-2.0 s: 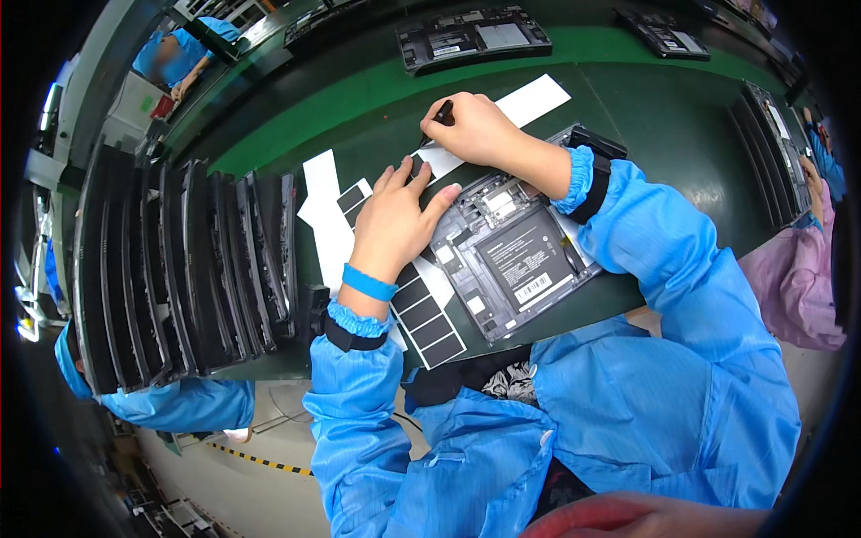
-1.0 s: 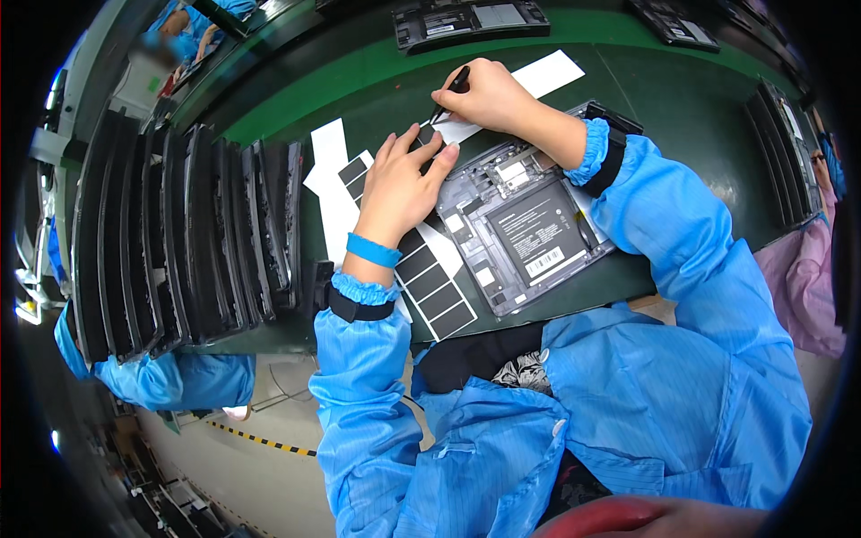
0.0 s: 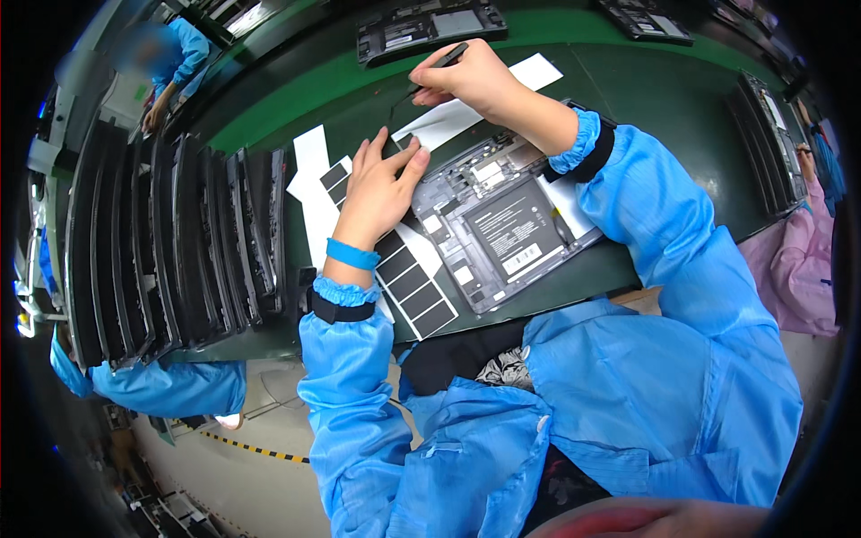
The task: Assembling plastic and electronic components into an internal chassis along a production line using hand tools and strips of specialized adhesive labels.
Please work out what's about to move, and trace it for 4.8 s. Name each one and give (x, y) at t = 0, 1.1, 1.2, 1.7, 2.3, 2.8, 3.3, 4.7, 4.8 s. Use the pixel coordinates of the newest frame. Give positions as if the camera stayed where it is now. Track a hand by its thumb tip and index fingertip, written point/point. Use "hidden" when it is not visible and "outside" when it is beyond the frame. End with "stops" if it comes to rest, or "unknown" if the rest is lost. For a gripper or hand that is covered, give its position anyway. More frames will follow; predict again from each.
black tweezers: (436, 69) (555, 111) (554, 112) (554, 116) (552, 118) (567, 96) (378, 130) (423, 88) (448, 86)
small black adhesive label: (398, 106) (502, 140) (499, 143) (503, 142) (504, 141) hidden hidden hidden hidden
small black adhesive label: hidden hidden hidden hidden hidden hidden (342, 180) (383, 125) (407, 117)
left hand: (425, 156)/(415, 144) (492, 138)/(491, 158) (491, 143)/(485, 164) (496, 145)/(485, 162) (504, 144)/(483, 163) (458, 148)/(442, 177) (377, 211)/(347, 193) (361, 189)/(333, 171) (354, 186)/(326, 167)
right hand: (416, 76)/(414, 78) (543, 109)/(532, 110) (542, 111)/(531, 112) (538, 117)/(530, 118) (535, 119)/(529, 122) (552, 89)/(539, 94) (361, 145)/(371, 150) (398, 103)/(394, 107) (421, 96)/(415, 100)

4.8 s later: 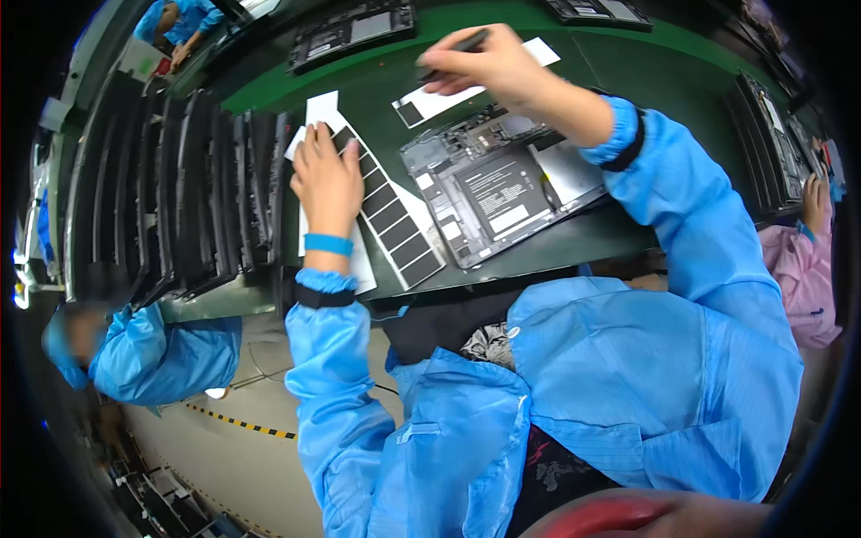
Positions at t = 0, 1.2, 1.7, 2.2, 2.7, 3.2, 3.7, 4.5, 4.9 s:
black tweezers: (455, 55) (510, 104) (506, 103) (460, 72) (376, 74) (376, 82) (374, 82) (575, 69) (583, 82)
small black adhesive label: (414, 78) (462, 132) (454, 133) hidden hidden hidden hidden hidden hidden
small black adhesive label: hidden hidden hidden hidden (359, 123) (359, 123) (360, 121) (545, 87) (558, 98)
left hand: (358, 146)/(333, 127) (499, 195)/(475, 158) (501, 195)/(479, 156) (399, 138)/(385, 130) (371, 139)/(336, 117) (371, 141)/(351, 121) (370, 141)/(349, 121) (555, 156)/(550, 110) (561, 180)/(568, 146)
right hand: (429, 61)/(423, 66) (495, 103)/(487, 107) (493, 101)/(485, 105) (432, 69)/(434, 80) (359, 85)/(372, 96) (359, 92)/(369, 100) (362, 94)/(366, 99) (568, 66)/(560, 70) (570, 78)/(563, 82)

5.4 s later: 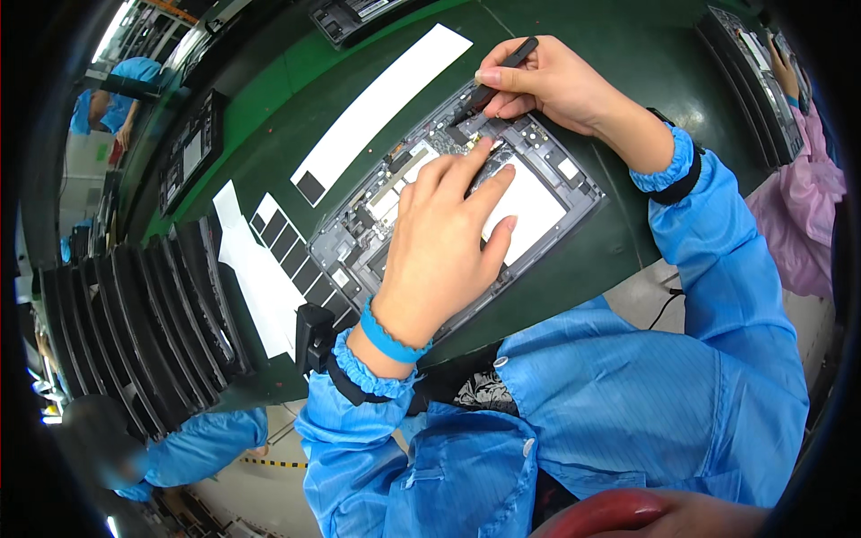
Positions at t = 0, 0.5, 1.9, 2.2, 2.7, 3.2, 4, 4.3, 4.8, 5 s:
black tweezers: (498, 77) (502, 39) hidden hidden hidden (577, 91) (328, 112) (329, 119) (436, 49) (499, 77)
open tablet chassis with battery: (457, 218) (457, 218) (470, 51) (451, 38) (373, 45) (274, 71) stops
open tablet chassis with battery: (361, 13) (361, 13) (362, 6) outside (268, 98) (492, 208) (491, 230) stops
small black adhesive label: hidden hidden hidden hidden hidden hidden (309, 170) (312, 175) (381, 118) (447, 139)
left hand: (503, 220)/(507, 169) (496, 217)/(496, 150) (308, 34)/(304, 51) (248, 11)/(256, 15) (180, 228)/(218, 199) (457, 339)/(407, 311) (345, 195)/(318, 168) (347, 194)/(324, 170) (304, 179)/(291, 165) (322, 167)/(317, 162)
right hand: (483, 73)/(479, 79) (501, 30)/(478, 25) (567, 22)/outside (543, 5)/outside outside (568, 115)/(546, 68) (309, 123)/(332, 123) (313, 135)/(328, 129) (417, 41)/(419, 48) (487, 72)/(482, 79)

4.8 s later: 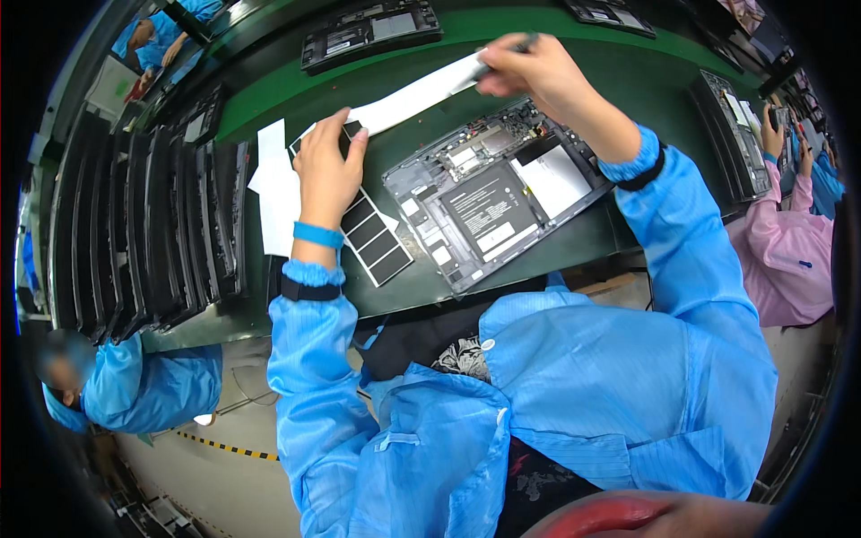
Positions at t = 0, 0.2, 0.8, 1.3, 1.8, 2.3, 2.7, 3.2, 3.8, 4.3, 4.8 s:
black tweezers: (498, 61) (531, 93) (534, 92) (534, 93) (532, 95) (530, 94) (529, 95) (521, 95) (523, 95) (524, 95) (532, 93)
small black adhesive label: (453, 91) (487, 125) (487, 110) (488, 113) (488, 115) (487, 115) (490, 114) stops
left hand: (362, 130)/(350, 118) (392, 116)/(383, 115) (466, 134)/(454, 127) (460, 129)/(454, 127) (467, 131)/(455, 122) (466, 133)/(464, 128) (462, 132)/(463, 125) (465, 132)/(465, 127) (465, 133)/(471, 125) (452, 127)/(455, 120) (459, 131)/(453, 130)
right hand: (489, 51)/(485, 57) (524, 87)/(518, 94) (534, 80)/(519, 81) (528, 81)/(522, 91) stops

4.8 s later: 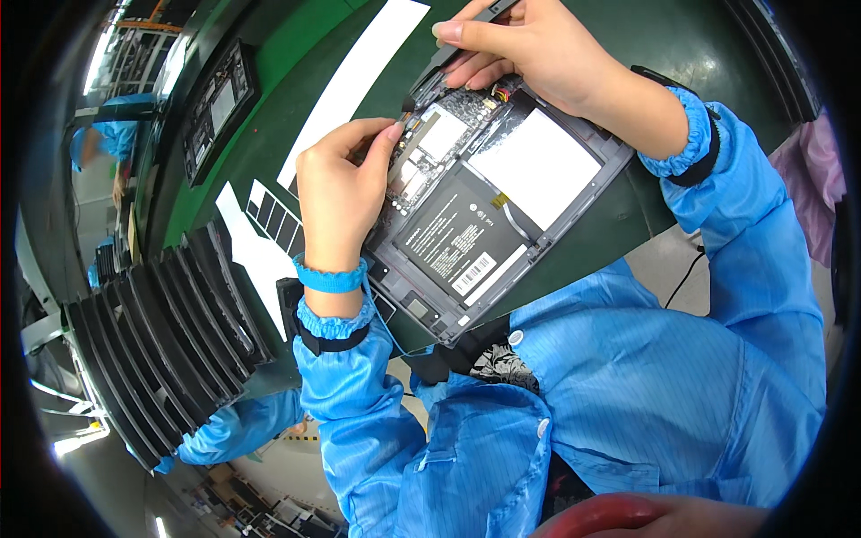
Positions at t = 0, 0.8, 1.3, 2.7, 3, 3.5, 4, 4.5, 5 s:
black tweezers: (460, 43) (468, 43) (467, 50) (455, 59) (458, 55) (465, 59) (468, 57) (478, 31) (482, 23)
small black adhesive label: (408, 104) (415, 110) (411, 117) (407, 119) (412, 117) (422, 117) (424, 115) hidden hidden
left hand: (392, 130)/(387, 127) (363, 119)/(361, 124) (356, 127)/(347, 113) (397, 128)/(399, 133) (404, 125)/(398, 142) (417, 125)/(402, 148) (420, 126)/(393, 148) (415, 130)/(375, 161) (368, 400)/(359, 391)
right hand: (445, 27)/(446, 46) (451, 37)/(449, 44) (450, 43)/(445, 47) (448, 49)/(440, 51) (443, 55)/(438, 54) (442, 65)/(449, 73) (442, 72)/(445, 71) (442, 47)/(443, 47) (459, 18)/(456, 24)

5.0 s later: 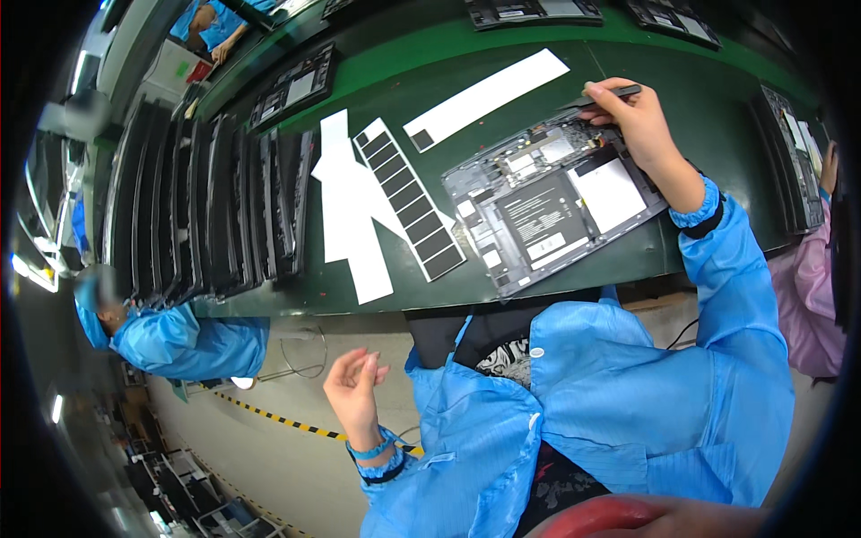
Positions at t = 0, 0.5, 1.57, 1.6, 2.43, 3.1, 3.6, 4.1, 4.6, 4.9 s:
black tweezers: (600, 97) (444, 69) (375, 104) (375, 103) (550, 114) (547, 126) (548, 127) (545, 118) (386, 98) (378, 106)
small black adhesive label: hidden (347, 154) (361, 142) (361, 141) (499, 147) (501, 156) (500, 159) hidden hidden hidden
left hand: (373, 357)/(365, 347) (324, 334)/(302, 312) (365, 160)/(365, 146) (365, 160)/(365, 145) (380, 151)/(393, 121) (503, 226)/(504, 198) (520, 214)/(501, 172) (504, 196)/(497, 167) (383, 157)/(362, 150) unknown
right hand: (590, 87)/(583, 90) (415, 76)/(425, 83) (364, 116)/(372, 114) (364, 116)/(371, 113) (531, 112)/(527, 113) (533, 128)/(529, 130) (533, 129)/(529, 130) (529, 113)/(523, 115) (370, 112)/(383, 113) (363, 121)/(377, 124)

